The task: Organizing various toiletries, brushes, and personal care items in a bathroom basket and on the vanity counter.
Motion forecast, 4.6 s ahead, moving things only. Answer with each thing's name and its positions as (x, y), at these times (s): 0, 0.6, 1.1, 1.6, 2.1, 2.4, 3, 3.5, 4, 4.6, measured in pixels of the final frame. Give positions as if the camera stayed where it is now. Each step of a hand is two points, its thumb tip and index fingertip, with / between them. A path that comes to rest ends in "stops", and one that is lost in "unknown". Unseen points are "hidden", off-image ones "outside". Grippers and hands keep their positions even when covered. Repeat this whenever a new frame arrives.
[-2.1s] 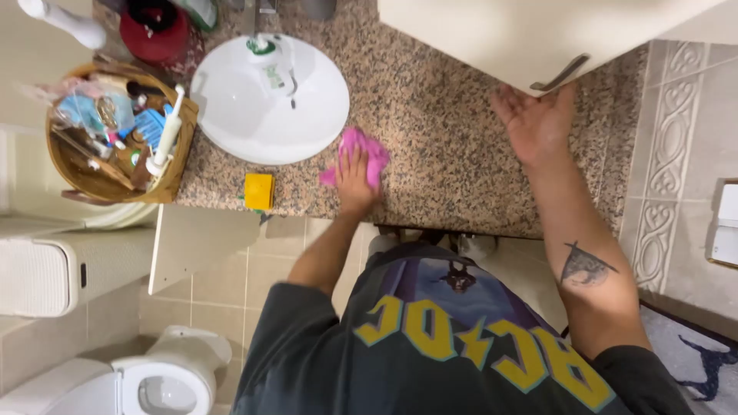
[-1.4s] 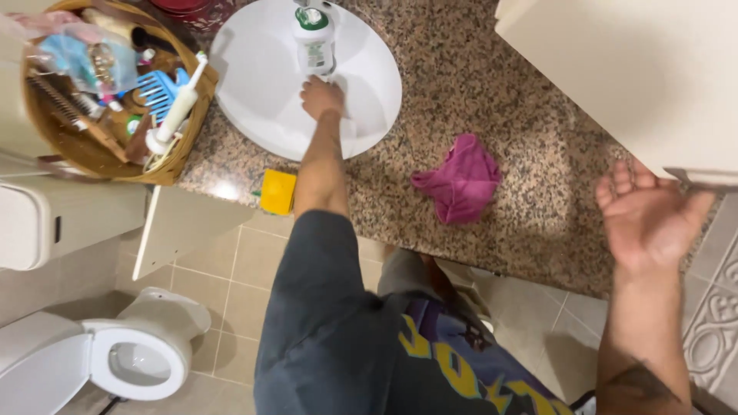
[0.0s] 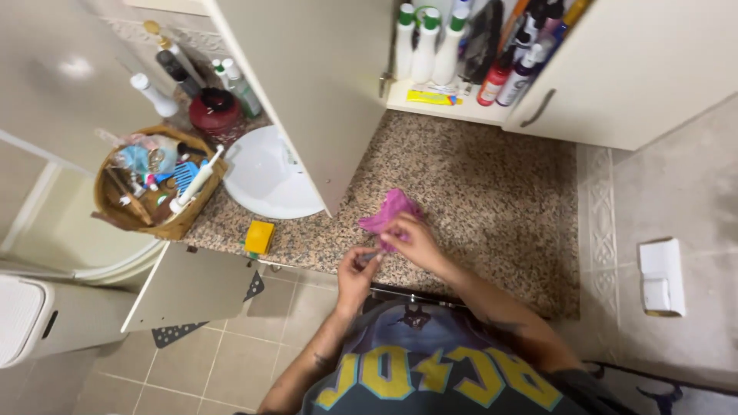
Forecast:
small gray grooming tool: (368, 257) (527, 260) (561, 263) (556, 291) (546, 303) (540, 309) (531, 304) (537, 313) (534, 312) hidden
left hand: (380, 257)/(375, 252) (525, 278)/(538, 256) (557, 271)/(569, 255) (558, 302)/(563, 289) (547, 311)/(534, 305) (534, 298)/(523, 311) (525, 291)/(520, 300) (542, 303)/(545, 312) (528, 303)/(526, 310) (545, 320)/(535, 316)
right hand: (384, 238)/(381, 231) (531, 276)/(525, 279) (553, 295)/(579, 289) (571, 299)/(563, 303) (540, 304)/(540, 306) (535, 309)/(547, 307) (532, 309)/(544, 303) (529, 314)/(543, 310) (532, 315)/(544, 310) (540, 315)/(530, 327)

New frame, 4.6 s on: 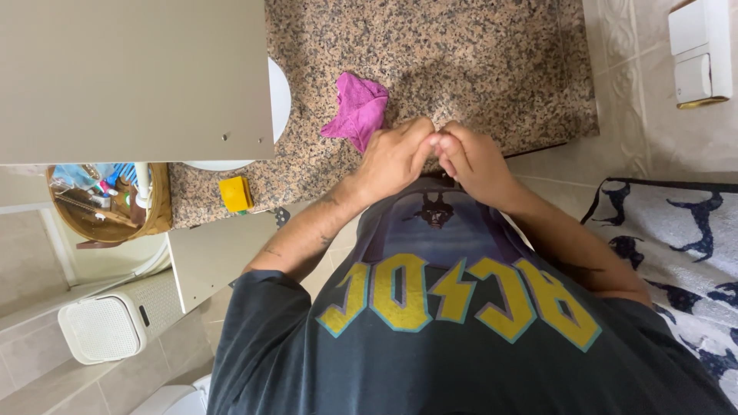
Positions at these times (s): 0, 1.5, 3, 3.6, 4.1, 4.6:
small gray grooming tool: hidden (438, 147) (438, 172) (432, 152) stops
left hand: (437, 140)/(428, 140) (424, 138)/(428, 162) (426, 167)/(419, 182) (427, 160)/(432, 143) (430, 160)/(435, 135) (430, 160)/(430, 132)
right hand: (441, 137)/(439, 154) (434, 153)/(445, 146) (433, 180)/(446, 165) (445, 164)/(454, 147) (452, 159)/(459, 151) (452, 168)/(454, 166)

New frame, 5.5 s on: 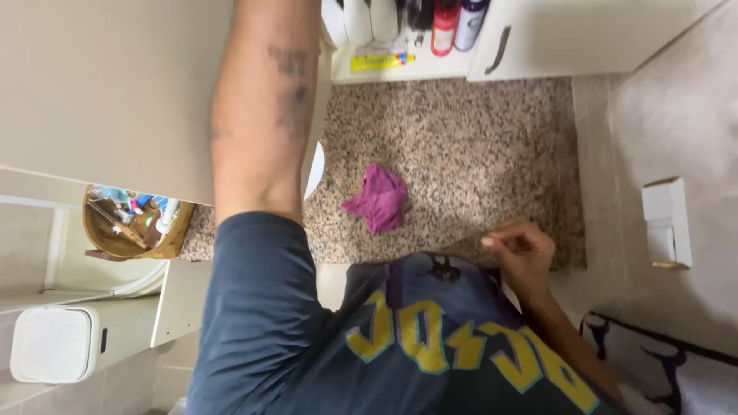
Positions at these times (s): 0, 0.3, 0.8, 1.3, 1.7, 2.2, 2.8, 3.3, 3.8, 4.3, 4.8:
cream cabinet door with metal handle: (121, 92) (121, 92) (121, 92) (121, 92) (200, 112) (365, 76) (293, 108) (354, 148) (391, 142) (353, 146) (334, 147)
clear plastic container of small metal items: hidden hidden hidden hidden hidden hidden hidden (144, 180) (182, 190) (182, 210) (174, 210)
left hand: outside outside outside (338, 223)/(320, 224) (276, 205)/(287, 199) (413, 143)/(412, 131) (286, 201)/(288, 186) (140, 194)/(137, 201) (167, 199)/(166, 197) (162, 212)/(162, 212) (156, 209)/(162, 212)
right hand: (488, 240)/(495, 241) (488, 238)/(493, 246) (493, 235)/(495, 243) (507, 256)/(495, 222) (619, 358)/(509, 343) (499, 202)/(490, 195) (352, 182)/(376, 146) (370, 188)/(404, 171) (395, 206)/(431, 194) (368, 204)/(403, 188) (362, 203)/(381, 192)

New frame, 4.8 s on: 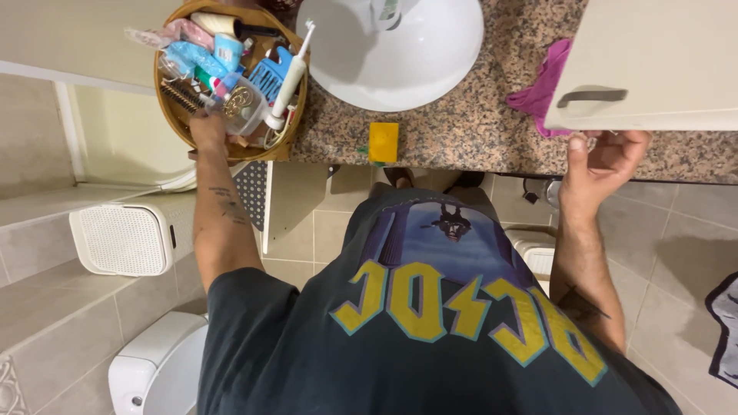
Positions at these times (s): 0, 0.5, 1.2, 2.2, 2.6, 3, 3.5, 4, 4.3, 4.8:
cream cabinet door with metal handle: (652, 67) (632, 62) (626, 62) (620, 69) (617, 71) (618, 80) (625, 84) (630, 92) (622, 89) (613, 96)
clear plastic container of small metal items: (241, 107) (228, 110) (224, 113) (238, 136) (237, 139) (237, 140) (237, 139) (241, 145) stops
left hand: (217, 104)/(223, 108) (211, 123)/(216, 125) (201, 114)/(195, 110) (225, 117)/(224, 117) (225, 120)/(223, 118) (225, 120)/(223, 118) (223, 121)/(223, 117) (221, 125)/(221, 124) stops
right hand: (580, 137)/(619, 126) (576, 141)/(605, 124) (583, 144)/(606, 128) (578, 153)/(604, 138) (577, 154)/(599, 138) (584, 156)/(610, 138) (590, 161)/(617, 144) (598, 161)/(600, 148) (592, 162)/(598, 145) (595, 163)/(609, 144)

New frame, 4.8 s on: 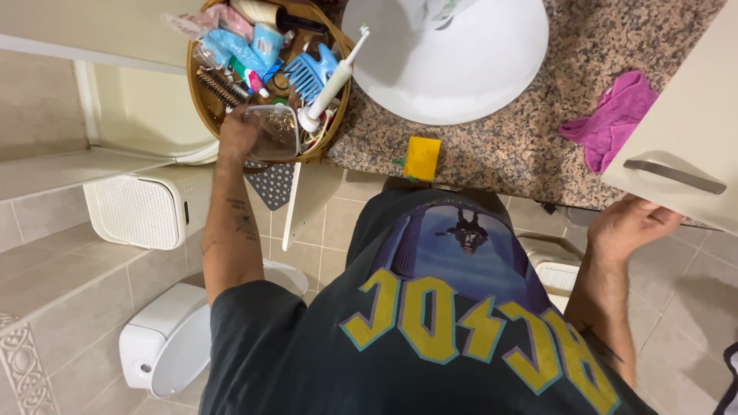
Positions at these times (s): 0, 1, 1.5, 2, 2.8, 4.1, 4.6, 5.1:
right hand: (653, 199)/(669, 179) (654, 200)/(672, 177) (655, 194)/(662, 175) stops

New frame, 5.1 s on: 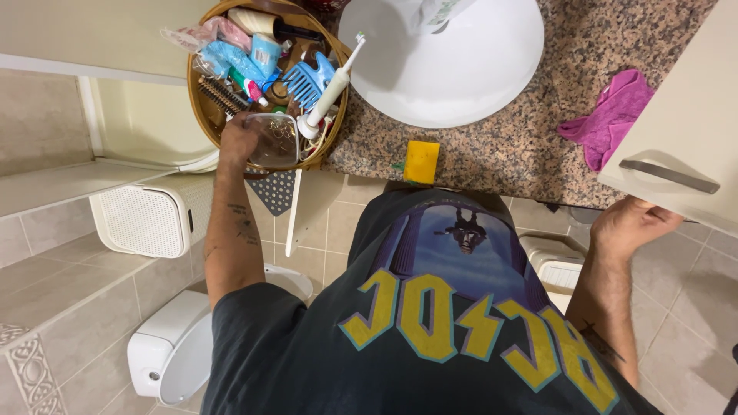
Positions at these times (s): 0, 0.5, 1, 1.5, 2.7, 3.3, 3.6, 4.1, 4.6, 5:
cream cabinet door with metal handle: (691, 136) (692, 137) (692, 138) (691, 138) (666, 147) (591, 185) (552, 197) (552, 197) (552, 197) hidden
clear plastic container of small metal items: (273, 139) (273, 140) (273, 139) (273, 138) (270, 136) (266, 145) (266, 145) (266, 145) (266, 145) (299, 154)
plain cream cabinet door: (296, 211) (296, 211) (296, 211) (296, 211) (296, 211) (296, 211) (289, 213) (298, 196) (239, 235) (239, 235)
left hand: (261, 120)/(257, 116) (258, 120)/(255, 115) (258, 119)/(255, 115) (260, 120)/(256, 115) (255, 117)/(253, 110) (203, 141)/(189, 131) (228, 165)/(224, 159) (274, 194)/(269, 185) (227, 155)/(226, 129) (224, 157)/(226, 147)
right hand: (652, 187)/(653, 175) (650, 189)/(654, 176) (651, 186)/(654, 173) (650, 189)/(653, 175) (655, 188)/(655, 180) (652, 162)/(646, 155) (554, 165)/(554, 175) (488, 168)/(488, 178) (382, 170)/(383, 179) (306, 154)/(306, 129)

